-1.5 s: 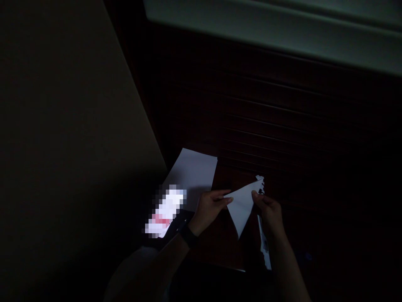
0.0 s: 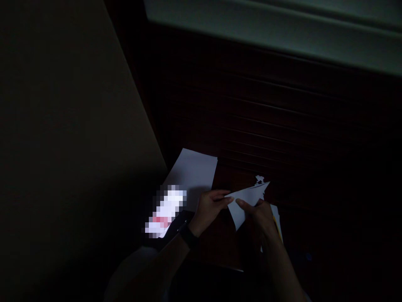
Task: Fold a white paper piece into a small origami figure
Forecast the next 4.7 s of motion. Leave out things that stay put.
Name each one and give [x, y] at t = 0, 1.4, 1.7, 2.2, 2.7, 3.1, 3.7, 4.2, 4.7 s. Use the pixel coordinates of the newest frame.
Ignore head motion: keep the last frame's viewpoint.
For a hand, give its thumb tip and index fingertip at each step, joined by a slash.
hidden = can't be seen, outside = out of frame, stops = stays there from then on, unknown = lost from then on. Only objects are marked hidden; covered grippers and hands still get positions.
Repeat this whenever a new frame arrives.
white origami paper square: [245, 200] [242, 200] [243, 200] [243, 201] [243, 200] [241, 204] [238, 207] [238, 212] [237, 217]
left hand: [232, 199]/[230, 192] [233, 200]/[232, 192] [234, 201]/[233, 193] [232, 200]/[232, 193] [232, 199]/[232, 192] [230, 198]/[232, 192] [232, 199]/[234, 193] [233, 201]/[236, 196] [235, 204]/[239, 201]
right hand: [241, 201]/[242, 196] [240, 202]/[242, 191] [240, 202]/[242, 192] [240, 203]/[242, 192] [240, 203]/[242, 193] [243, 200]/[242, 194] [239, 202]/[237, 196] [249, 196]/[249, 199] [257, 195]/[261, 199]

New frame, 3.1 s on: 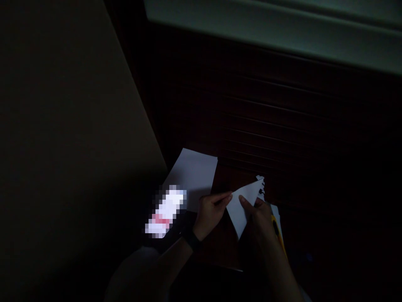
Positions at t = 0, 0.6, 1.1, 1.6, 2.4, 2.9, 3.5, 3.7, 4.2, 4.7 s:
white origami paper square: [242, 205] [239, 207] [238, 213] [238, 217] [240, 226] [237, 221] [236, 218] [236, 214] [236, 217] [238, 223]
left hand: [231, 199]/[233, 192] [232, 200]/[235, 193] [233, 201]/[237, 196] [236, 205]/[240, 201] [237, 208]/[239, 205] [234, 204]/[237, 200] [233, 203]/[236, 199] [232, 200]/[234, 196] [232, 202]/[234, 197] [235, 206]/[238, 203]
right hand: [243, 200]/[242, 194] [240, 202]/[238, 196] [250, 196]/[249, 199] [258, 195]/[261, 199] [262, 197]/[267, 201] [254, 195]/[252, 199] [257, 193]/[252, 204] [247, 198]/[245, 205] [249, 197]/[250, 206] [258, 198]/[260, 203]

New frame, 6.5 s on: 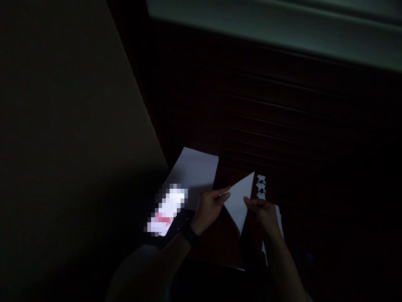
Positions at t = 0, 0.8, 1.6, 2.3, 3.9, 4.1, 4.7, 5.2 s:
white origami paper square: [238, 201] [238, 199] [235, 195] [235, 192] [227, 190] [225, 188] [221, 184] [221, 184]
left hand: [230, 194]/[232, 187] [231, 194]/[231, 192] [227, 191]/[226, 190] [231, 192]/[240, 190] [224, 188]/[231, 187] [222, 187]/[231, 186] [220, 185]/[226, 180] [225, 189]/[233, 185]
right hand: [248, 198]/[247, 205] [246, 200]/[247, 210] [241, 203]/[243, 213] [242, 203]/[240, 209] [235, 206]/[232, 213] [234, 207]/[229, 215] [231, 208]/[229, 213] [231, 207]/[229, 212]

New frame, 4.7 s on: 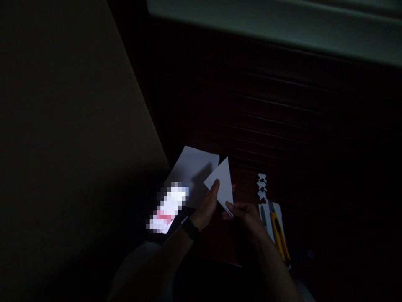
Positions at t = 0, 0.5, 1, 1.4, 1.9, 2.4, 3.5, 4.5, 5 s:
white origami paper square: [221, 182] [221, 182] [217, 180] [217, 180] [215, 178] [214, 178] [207, 174] [228, 207] [221, 207]
left hand: [219, 183]/[226, 178] [224, 187]/[232, 183] [220, 185]/[229, 181] [224, 187]/[230, 182] [223, 186]/[230, 182] [226, 189]/[232, 184] [219, 181]/[226, 175] [228, 196]/[228, 190] [225, 193]/[221, 180]
right hand: [231, 206]/[229, 210] [231, 204]/[229, 210] [231, 203]/[228, 208] [232, 203]/[227, 208] [230, 204]/[228, 210] [230, 203]/[226, 209] [230, 207]/[228, 212] [245, 208]/[243, 209] [240, 210]/[239, 212]

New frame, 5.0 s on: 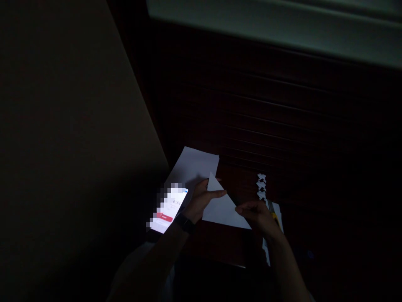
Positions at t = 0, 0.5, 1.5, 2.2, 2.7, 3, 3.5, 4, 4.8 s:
white origami paper square: [220, 207] [213, 196] [231, 231] [245, 236] [234, 230] [232, 239] [222, 234] [235, 238] [232, 248]
left hand: [224, 193]/[220, 180] [212, 182]/[209, 175] [232, 222]/[233, 224] [216, 218]/[220, 220] [239, 221]/[236, 222] [236, 227]/[236, 228] [222, 222]/[221, 223] [228, 227]/[230, 225] [229, 277]/[220, 233]
right hand: [239, 210]/[238, 212] [257, 210]/[252, 211] [246, 217]/[246, 222] [265, 222]/[265, 226] [249, 219]/[249, 223] [242, 226]/[239, 230] [269, 233]/[265, 236] [247, 248]/[249, 261] [248, 266]/[244, 270]

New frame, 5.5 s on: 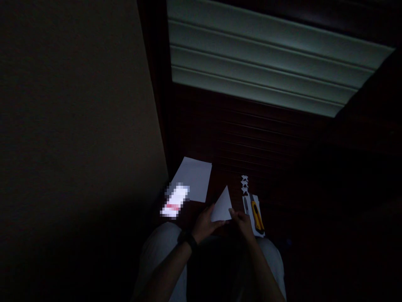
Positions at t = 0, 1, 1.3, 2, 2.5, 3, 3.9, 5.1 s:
white origami paper square: [223, 208] [225, 207] [225, 208] [227, 217] [225, 217] [227, 218] [228, 204] [221, 177]
left hand: [225, 222]/[220, 204] [225, 217]/[225, 208] [224, 217]/[225, 211] [215, 210]/[216, 207] [211, 207]/[213, 213] [210, 209]/[213, 210] [212, 209]/[211, 203] [217, 176]/[219, 174]
right hand: [234, 210]/[233, 220] [235, 209]/[227, 212] [232, 213]/[234, 218] [246, 221]/[248, 224] [246, 217]/[241, 216] [247, 221]/[245, 217] [247, 210]/[251, 209] [228, 177]/[227, 178]

